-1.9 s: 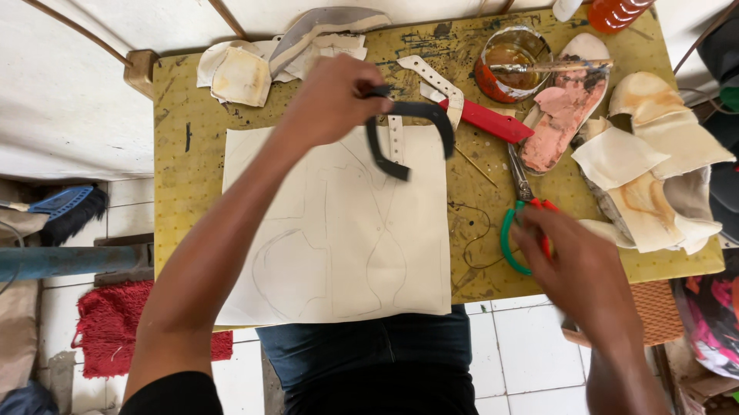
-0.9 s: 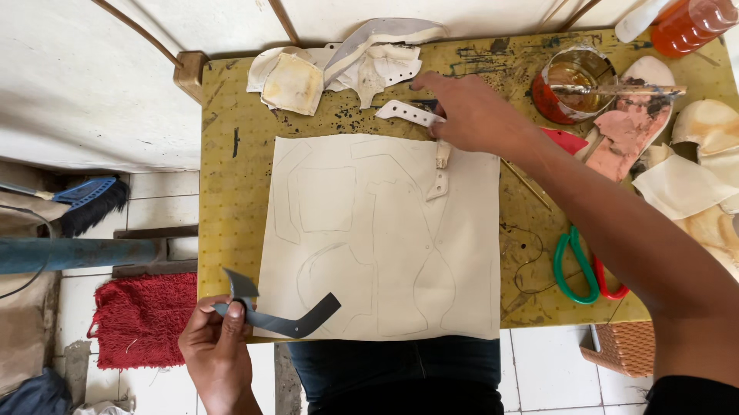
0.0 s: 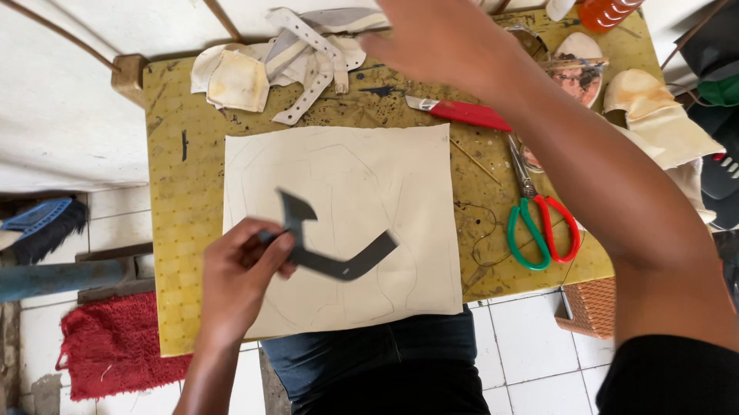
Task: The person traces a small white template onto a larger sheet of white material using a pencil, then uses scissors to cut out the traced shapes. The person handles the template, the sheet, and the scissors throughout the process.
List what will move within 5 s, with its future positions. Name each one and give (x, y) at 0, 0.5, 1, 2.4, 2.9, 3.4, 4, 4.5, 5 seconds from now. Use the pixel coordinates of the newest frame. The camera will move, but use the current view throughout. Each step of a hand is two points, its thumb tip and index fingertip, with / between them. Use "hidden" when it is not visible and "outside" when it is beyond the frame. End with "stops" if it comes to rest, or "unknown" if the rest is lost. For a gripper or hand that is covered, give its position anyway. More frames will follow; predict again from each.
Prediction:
large white sheet with pencil outlines: (344, 225) (344, 225) (344, 225) (337, 227) (350, 224) (353, 237) (360, 239) (360, 242) (360, 246)
scissors with green and red handles: (535, 207) (535, 207) (535, 207) (484, 285) (464, 352) (426, 374) (415, 373) (417, 375) (423, 374)
black curved template: (326, 261) (457, 57) (411, 106) (411, 106) hidden hidden hidden hidden hidden
left hand: (291, 244)/(290, 245) (441, 70)/(425, 82) (384, 102)/(377, 80) (280, 366)/(264, 334) (367, 355)/(374, 348) (385, 353)/(394, 355) (397, 347)/(408, 357) (397, 348)/(409, 358) (399, 346)/(409, 343)
right hand: (369, 51)/(369, 7) (547, 288)/(550, 250) (539, 260)/(541, 229) (468, 300)/(499, 284) (467, 382)/(462, 352) (434, 405)/(422, 398) (427, 405)/(416, 398) (426, 407)/(417, 398) (432, 408)/(422, 399)

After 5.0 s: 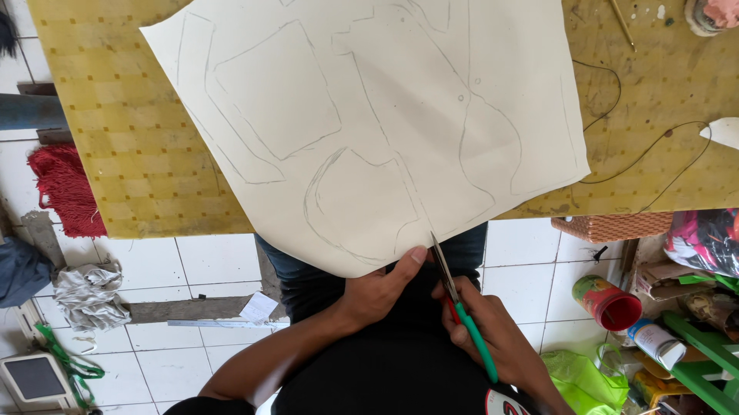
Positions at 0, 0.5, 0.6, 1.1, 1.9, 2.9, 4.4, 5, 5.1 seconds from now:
large white sheet with pencil outlines: (383, 115) (382, 119) (382, 120) (382, 124) (379, 128) (379, 134) stops
scissors with green and red handles: (456, 302) (456, 301) (455, 301) (452, 297) (449, 291) (446, 284) (440, 262) (443, 260) (446, 261)
left hand: (421, 256)/(433, 252) (420, 255)/(433, 249) (419, 255)/(434, 248) (420, 260)/(434, 252) (420, 268)/(430, 266) (424, 278)/(442, 282) (423, 280)/(433, 282) (418, 281)/(434, 268) (417, 285)/(438, 263)
right hand: (454, 332)/(434, 308) (452, 335)/(436, 308) (449, 333)/(437, 308) (447, 327)/(434, 305) (445, 321)/(432, 299) (439, 315)/(437, 295) (438, 293)/(437, 288) (442, 294)/(446, 287) (443, 295)/(456, 291)

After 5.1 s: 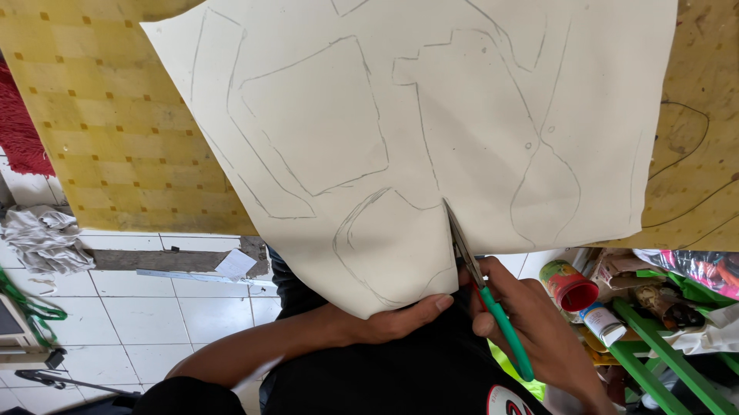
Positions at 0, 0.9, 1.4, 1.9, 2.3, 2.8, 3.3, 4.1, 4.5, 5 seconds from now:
large white sheet with pencil outlines: (425, 138) (425, 133) (425, 130) (416, 130) (416, 129) (411, 130) (406, 130) (391, 141) stops
scissors with green and red handles: (484, 290) (498, 287) (519, 274) (563, 229) (569, 200) (560, 198) (549, 208) (514, 252) (492, 264) (464, 278)
left hand: (447, 309)/(468, 284) (445, 306)/(433, 316) (435, 311)/(432, 311) (412, 328)/(421, 298) (412, 330)/(433, 302) (414, 332)/(437, 310) (410, 332)/(437, 314) (401, 352)/(433, 339) (398, 355)/(429, 338) (402, 352)/(433, 333)
right hand: (474, 324)/(477, 309) (484, 316)/(475, 291) (519, 309)/(501, 297) (568, 277)/(546, 244) (586, 253)/(547, 208) (579, 252)/(542, 207) (559, 261)/(543, 226) (516, 299)/(521, 277) (493, 305)/(495, 295) (455, 319)/(456, 305)

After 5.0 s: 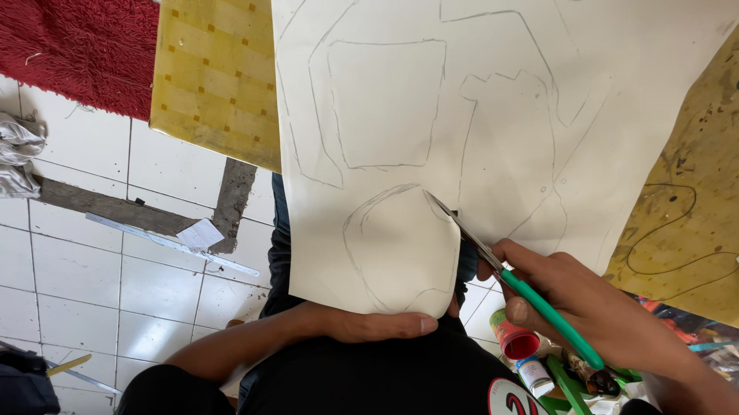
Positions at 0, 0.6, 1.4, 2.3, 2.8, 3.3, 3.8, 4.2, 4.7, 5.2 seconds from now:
large white sheet with pencil outlines: (468, 133) (465, 132) (507, 122) (481, 107) (472, 102) (472, 101) (465, 91) (458, 89) (452, 91) (444, 93)
scissors with green and red handles: (505, 273) (491, 271) (526, 261) (532, 218) (534, 197) (531, 174) (528, 141) (526, 135) (506, 125) (479, 121)
left hand: (434, 329)/(456, 322) (430, 326)/(451, 317) (391, 269)/(387, 217) (340, 226)/(324, 189) (341, 233)/(328, 199) (341, 235)/(330, 199) (350, 229)/(331, 191) (351, 231)/(332, 192) (351, 233)/(335, 193) (349, 236)/(328, 192)
right hand: (497, 306)/(484, 299) (485, 297)/(485, 308) (534, 286)/(486, 281) (545, 248)/(510, 222) (564, 225)/(518, 199) (529, 208)/(528, 214) (535, 177)/(526, 183) (537, 179)/(527, 169) (523, 176)/(511, 161) (497, 179)/(493, 157)

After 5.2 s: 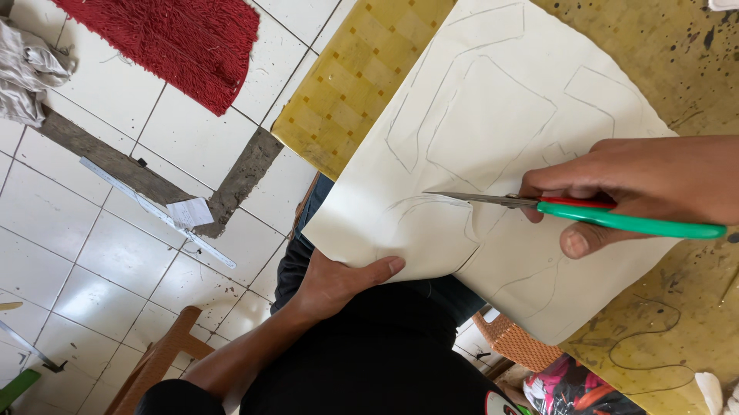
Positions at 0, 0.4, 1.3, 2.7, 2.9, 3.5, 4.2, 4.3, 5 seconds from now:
large white sheet with pencil outlines: (517, 173) (512, 171) (494, 164) outside outside outside (695, 281) (687, 278) (704, 296)
scissors with green and red handles: (543, 206) (529, 201) (533, 204) outside outside outside (620, 401) (614, 403) outside
left hand: (398, 268)/(381, 220) (395, 270)/(380, 218) (367, 223)/(350, 184) (623, 394)/(713, 307) (652, 414)/outside outside (621, 365)/(634, 267) (634, 377)/(649, 284) (633, 400)/(697, 257)
right hand: (549, 259)/(544, 237) (536, 259)/(539, 233) (538, 257)/(523, 234) outside/(611, 373) outside/(606, 386) outside outside/(564, 382) outside/(555, 375) outside/(561, 390)

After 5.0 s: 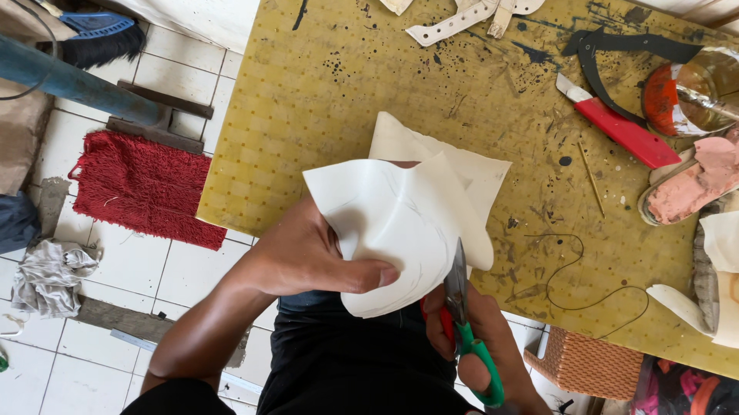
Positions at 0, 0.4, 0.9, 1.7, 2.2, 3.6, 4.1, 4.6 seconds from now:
large white sheet with pencil outlines: (421, 202) (420, 207) (416, 215) (425, 208) (432, 201) (420, 190) stops
scissors with green and red handles: (463, 327) (467, 329) (473, 334) (473, 325) (466, 308) (477, 298) (463, 343) (461, 337)
left hand: (393, 278)/(412, 183) (391, 282)/(441, 190) (381, 290)/(447, 207) (417, 277)/(457, 198) (411, 267)/(461, 197) (382, 276)/(390, 257) (368, 285)/(354, 287) (374, 278)/(335, 277)
right hand: (476, 375)/(426, 322) (483, 378)/(429, 323) (490, 384)/(434, 324) (480, 368)/(441, 319) (473, 351)/(433, 306) (486, 351)/(439, 281) (484, 382)/(429, 346) (477, 390)/(434, 341)

